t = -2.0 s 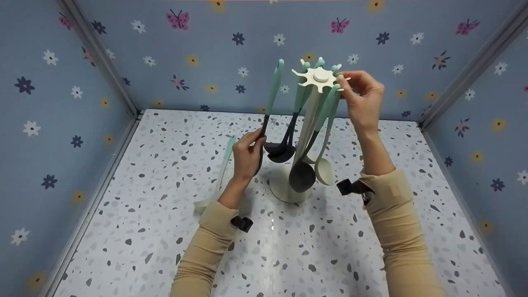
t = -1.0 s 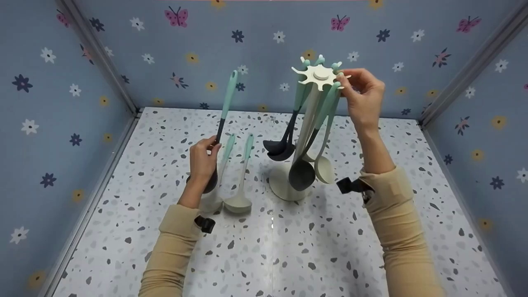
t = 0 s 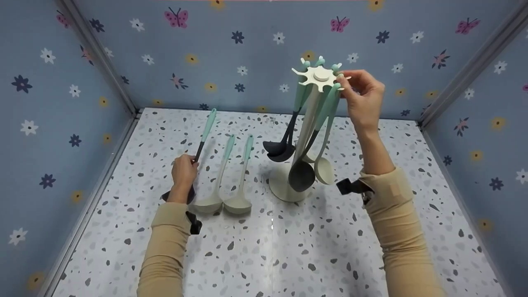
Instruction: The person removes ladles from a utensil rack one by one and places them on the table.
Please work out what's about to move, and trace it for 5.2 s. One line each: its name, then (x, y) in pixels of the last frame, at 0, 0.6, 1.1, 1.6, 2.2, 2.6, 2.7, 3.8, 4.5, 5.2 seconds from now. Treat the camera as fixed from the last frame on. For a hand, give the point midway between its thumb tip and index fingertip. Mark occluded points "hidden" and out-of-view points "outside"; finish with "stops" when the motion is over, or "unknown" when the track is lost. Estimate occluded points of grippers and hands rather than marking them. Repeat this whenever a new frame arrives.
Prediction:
black ladle with mint handle: (198, 154) (199, 163) (199, 166) (200, 167) (200, 168) (205, 161) stops
left hand: (191, 157) (190, 169) (191, 171) (189, 170) (190, 171) (198, 160) (200, 157) (247, 110) (287, 64) (292, 70)
right hand: (332, 73) (332, 73) (332, 73) (333, 72) (332, 73) (332, 73) (332, 73) (343, 78) (333, 84) (335, 82)

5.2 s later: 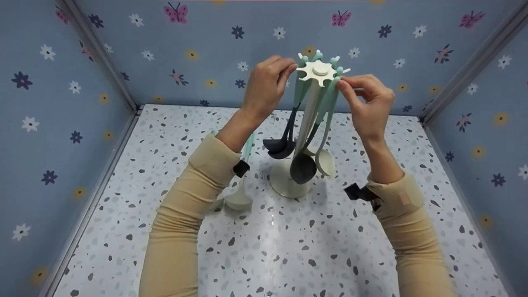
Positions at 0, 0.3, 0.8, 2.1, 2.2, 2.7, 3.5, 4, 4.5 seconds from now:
left hand: (291, 65) (295, 70) (300, 76) (290, 106) (290, 111) (289, 125) (288, 124) (287, 123) (288, 128)
right hand: (334, 77) (340, 72) (343, 70) (335, 72) stops

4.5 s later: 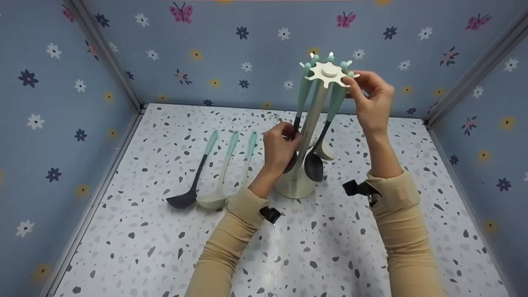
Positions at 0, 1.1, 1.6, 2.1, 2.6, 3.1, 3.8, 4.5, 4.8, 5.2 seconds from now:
left hand: (291, 129) (293, 130) (286, 126) (285, 122) (287, 128) (286, 131) (286, 129) (289, 76) (297, 58) (300, 62)

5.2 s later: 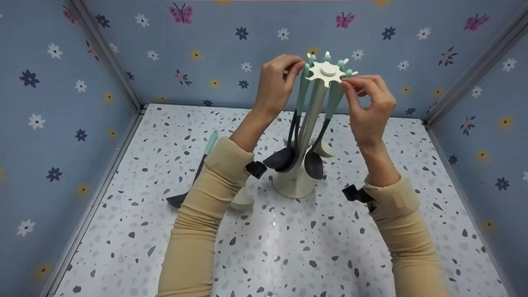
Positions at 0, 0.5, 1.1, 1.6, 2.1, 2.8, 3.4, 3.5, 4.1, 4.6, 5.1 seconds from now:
black ladle with mint figurine handle: (293, 124) (293, 124) (293, 124) (293, 124) (293, 124) (299, 127) (298, 127) (297, 127) (296, 127) (291, 124) (270, 121)
left hand: (299, 61) (306, 73) (308, 74) (296, 80) (290, 111) (293, 133) (294, 138) (293, 138) (291, 139) (286, 137) (267, 135)
right hand: (338, 78) (348, 69) (346, 65) (342, 67) stops

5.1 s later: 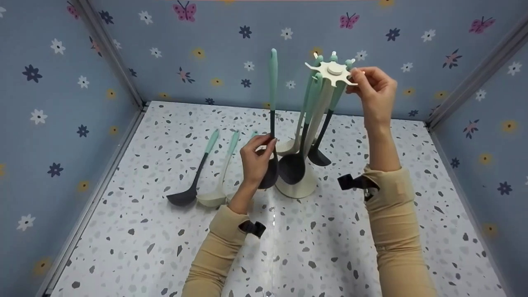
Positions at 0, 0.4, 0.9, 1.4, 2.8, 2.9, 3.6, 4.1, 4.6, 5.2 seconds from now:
black ladle with mint figurine handle: (272, 121) (245, 125) (216, 131) (192, 140) (176, 163) (175, 163) (176, 165) (174, 170) stops
left hand: (268, 134) (240, 135) (208, 139) (184, 144) (162, 165) (161, 165) (165, 168) (174, 163) (192, 147) (238, 116)

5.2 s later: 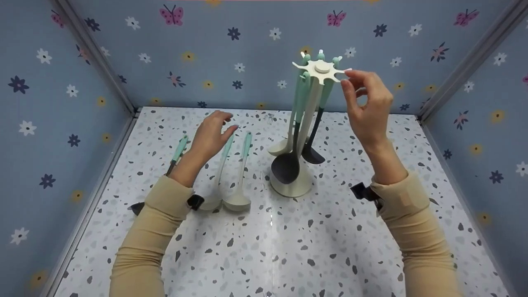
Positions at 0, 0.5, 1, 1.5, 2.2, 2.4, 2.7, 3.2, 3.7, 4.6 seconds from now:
cream rotating utensil rack: (306, 124) (306, 124) (306, 124) (306, 124) (303, 124) (303, 124) (303, 124) (303, 125) (302, 135) (301, 125)
left hand: (230, 118) (273, 78) (293, 60) (294, 67) (301, 74) (304, 76) (309, 78) (318, 80) (324, 81) (294, 68)
right hand: (338, 74) (332, 77) (332, 78) (335, 74) (338, 63) (337, 61) (334, 58) (329, 53) (327, 51) (336, 88)

